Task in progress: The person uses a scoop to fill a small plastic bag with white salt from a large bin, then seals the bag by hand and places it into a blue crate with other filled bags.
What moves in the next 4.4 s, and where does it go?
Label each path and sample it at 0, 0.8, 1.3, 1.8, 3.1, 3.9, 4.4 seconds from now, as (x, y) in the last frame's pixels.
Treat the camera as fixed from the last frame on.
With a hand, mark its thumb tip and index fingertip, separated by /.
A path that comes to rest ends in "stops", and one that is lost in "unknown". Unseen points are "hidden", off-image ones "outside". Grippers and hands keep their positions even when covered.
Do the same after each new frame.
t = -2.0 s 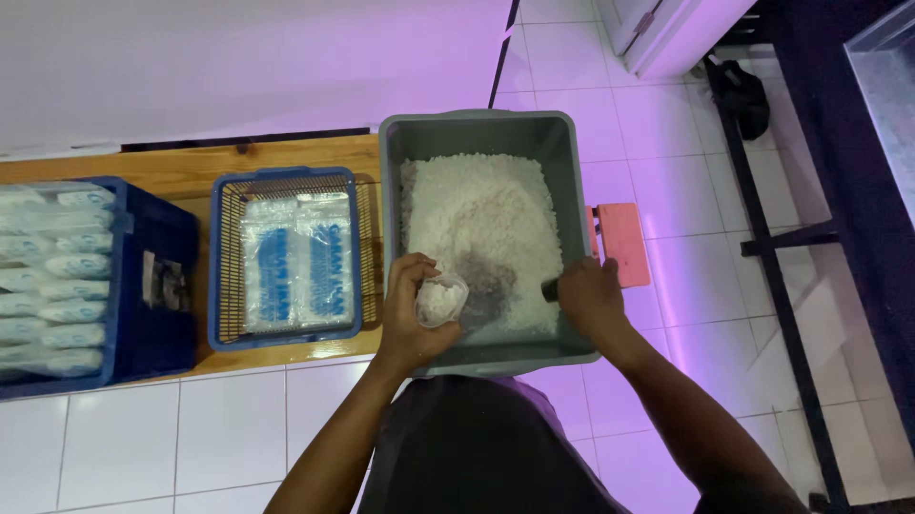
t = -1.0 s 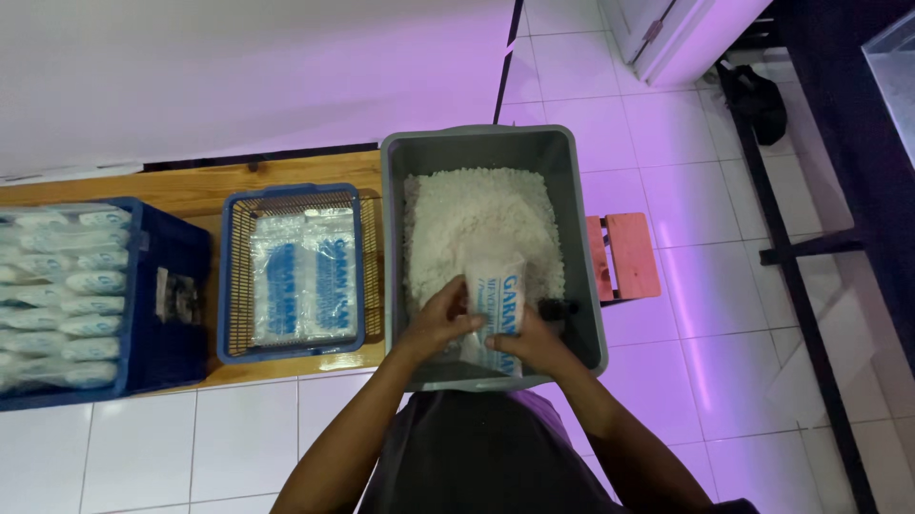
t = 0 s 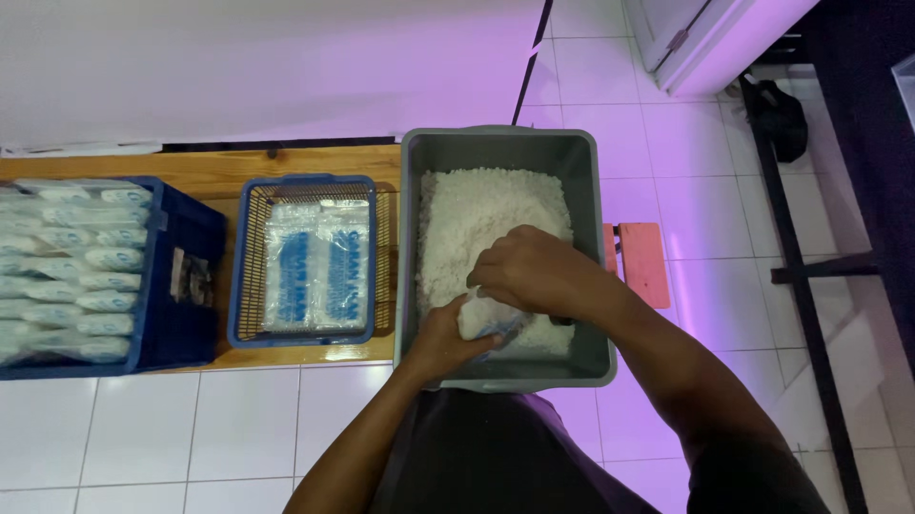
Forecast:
clear plastic bag with blue print: (489, 317) (473, 310) (483, 322) (473, 318) (502, 281) (498, 293) (486, 280)
left hand: (501, 338)/(487, 296) (489, 319)/(471, 289) (497, 315)/(484, 291) (491, 301)/(481, 289) (509, 292)/(490, 268) (509, 301)/(500, 281) (498, 310)/(484, 265)
right hand: (480, 290)/(478, 283) (514, 294)/(501, 279) (499, 258)/(495, 259) (486, 311)/(485, 282) (487, 309)/(487, 287) (488, 329)/(507, 267) (482, 324)/(487, 310)

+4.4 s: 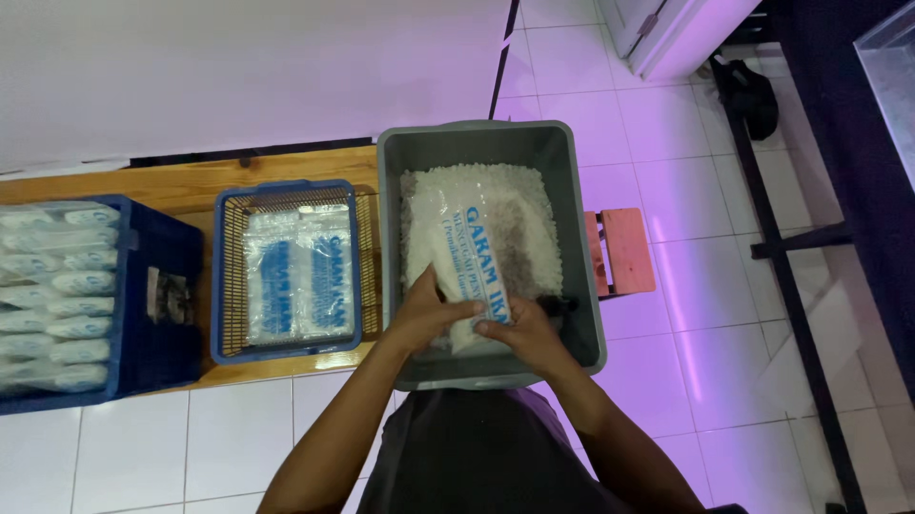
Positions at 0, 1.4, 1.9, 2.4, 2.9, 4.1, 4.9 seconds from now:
clear plastic bag with blue print: (472, 278) (478, 304) (478, 309) (478, 316) (484, 321) stops
left hand: (485, 308)/(468, 263) (487, 323)/(485, 293) (483, 329)/(484, 293) (484, 322)/(480, 293) (466, 306)/(462, 302) (465, 308)/(472, 308) (456, 307)/(464, 317)
right hand: (470, 323)/(474, 309) (473, 341)/(468, 323) (483, 349)/(473, 281) (501, 302)/(494, 303) (510, 303)/(511, 296) (501, 298)/(504, 307) (492, 307)/(500, 315)

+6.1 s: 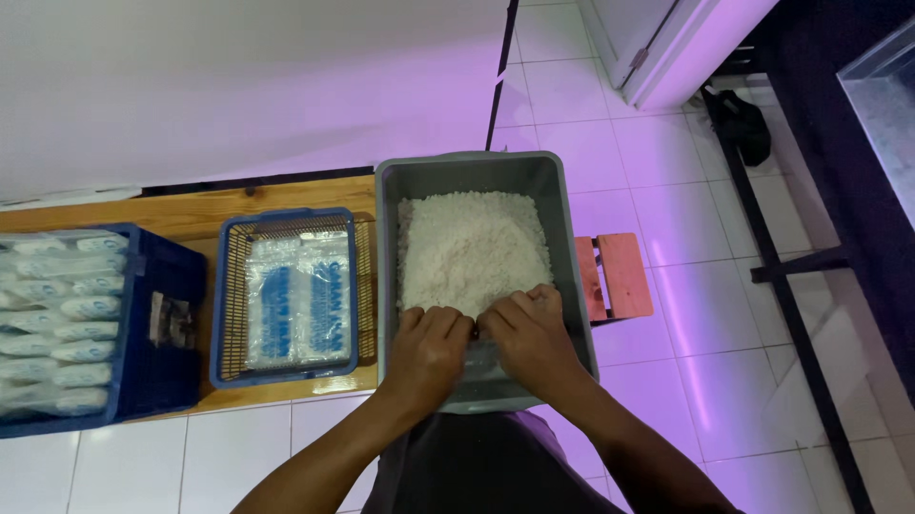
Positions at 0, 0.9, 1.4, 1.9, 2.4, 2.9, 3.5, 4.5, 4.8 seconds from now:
clear plastic bag with blue print: (478, 347) (486, 342) (489, 342) (495, 338) (491, 330) (509, 341) (452, 363) (249, 384) (168, 384)
left hand: (460, 325)/(469, 328) (470, 319)/(476, 323) (473, 315)/(477, 322) (476, 334)/(484, 331) (467, 257)/(477, 259) (513, 375)/(516, 356) (434, 382)/(451, 384) (241, 431)/(265, 390) (169, 434)/(206, 387)
right hand: (490, 315)/(488, 327) (497, 318)/(501, 325) (495, 315)/(503, 321) (512, 317)/(511, 324) (476, 356)/(491, 311) (516, 319)/(504, 323) (462, 317)/(451, 325) (247, 351)/(228, 361) (152, 351)/(146, 345)

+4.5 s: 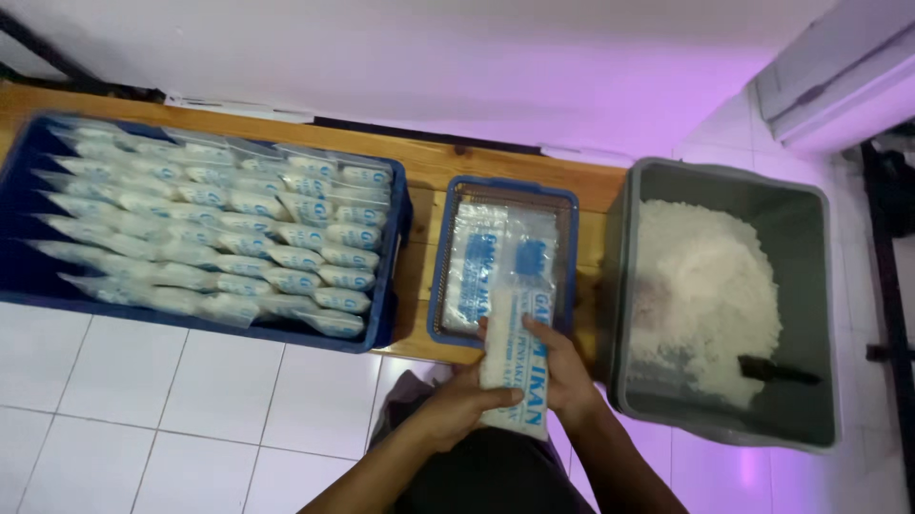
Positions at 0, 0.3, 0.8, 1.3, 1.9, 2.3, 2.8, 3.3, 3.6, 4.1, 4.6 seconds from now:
clear plastic bag with blue print: (518, 350) (461, 332) (324, 319) (265, 307) (172, 280) (62, 251) (65, 270) (79, 276) (80, 279) (73, 282) (69, 279)
left hand: (521, 396)/(522, 358) (466, 381)/(473, 342) (307, 367)/(336, 341) (245, 343)/(275, 331) (145, 317)/(184, 305) (61, 297)/(85, 268) (93, 292)/(107, 272) (87, 288)/(106, 271) (81, 278)/(96, 273) stops
right hand: (523, 317)/(488, 320) (469, 299)/(445, 289) (343, 283)/(341, 275) (291, 257)/(292, 251) (197, 237)/(197, 238) (68, 223)/(66, 232) (1, 256)/(31, 239) (63, 278)/(65, 261) (91, 274)/(89, 266) (78, 274)/(84, 267) (72, 274)/(74, 268)

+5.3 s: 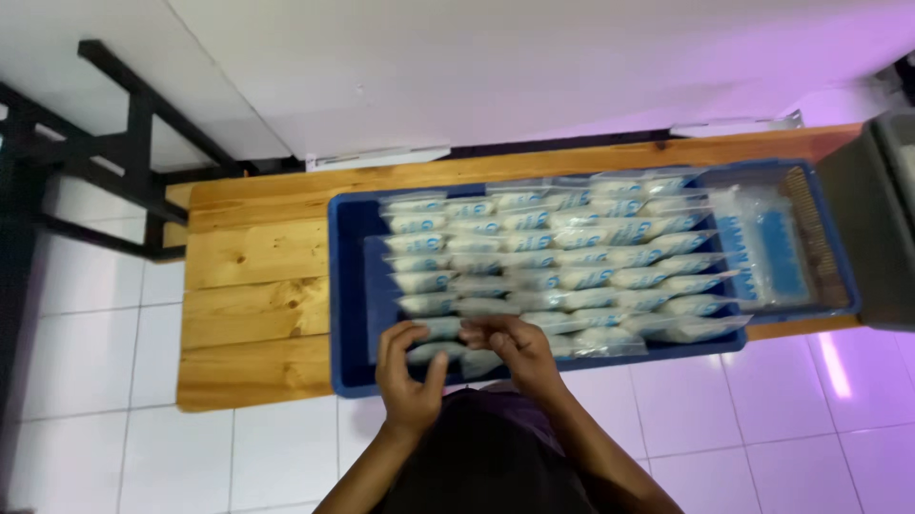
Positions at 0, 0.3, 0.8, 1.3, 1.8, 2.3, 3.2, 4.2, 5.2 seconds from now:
clear plastic bag with blue print: (778, 250) (778, 250) (778, 250) (778, 250) (778, 250) (778, 250) (785, 246) outside outside
left hand: (440, 353)/(427, 332) (599, 337)/(570, 275) (642, 279)/(597, 231) (699, 312)/(678, 273) (833, 295)/(823, 278) (848, 294)/(837, 281) (826, 308)/(810, 294) outside outside
right hand: (492, 337)/(469, 323) (583, 315)/(529, 296) (707, 309)/(635, 323) (761, 284)/(742, 285) (742, 286)/(744, 276) (746, 290)/(758, 269) (796, 287)/(793, 274) outside outside

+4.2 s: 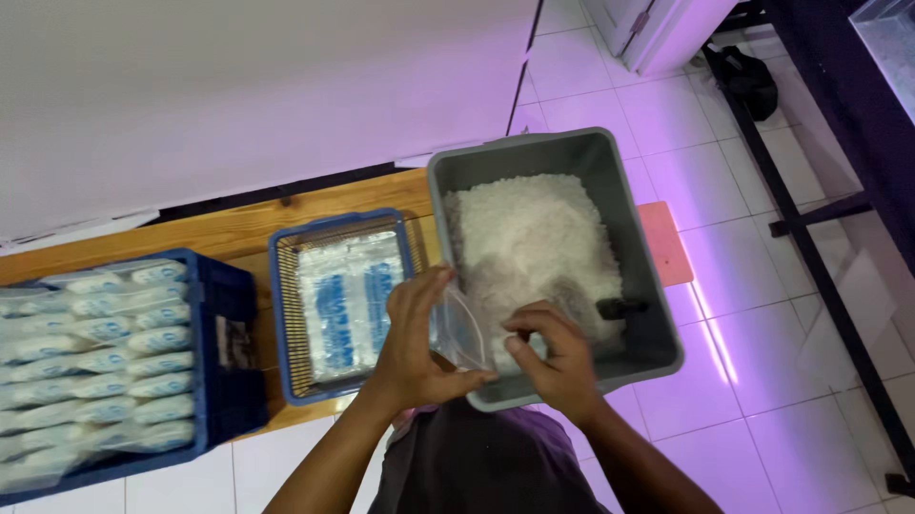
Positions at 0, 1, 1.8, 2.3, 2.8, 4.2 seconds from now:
black scoop: (618, 308) hidden (577, 334) (490, 331) (543, 295) (578, 340)
clear plastic bag with blue print: (460, 331) (512, 333) (472, 332) (463, 338) (496, 330) (486, 347)
left hand: (495, 384)/(442, 273) (537, 359)/(506, 290) (511, 351)/(452, 287) (493, 352)/(425, 293) (526, 354)/(478, 297) (519, 360)/(473, 319)
right hand: (506, 335)/(500, 323) (592, 322)/(588, 306) (600, 335)/(597, 327) (503, 336)/(508, 340) (570, 302)/(564, 288) (597, 348)/(602, 349)

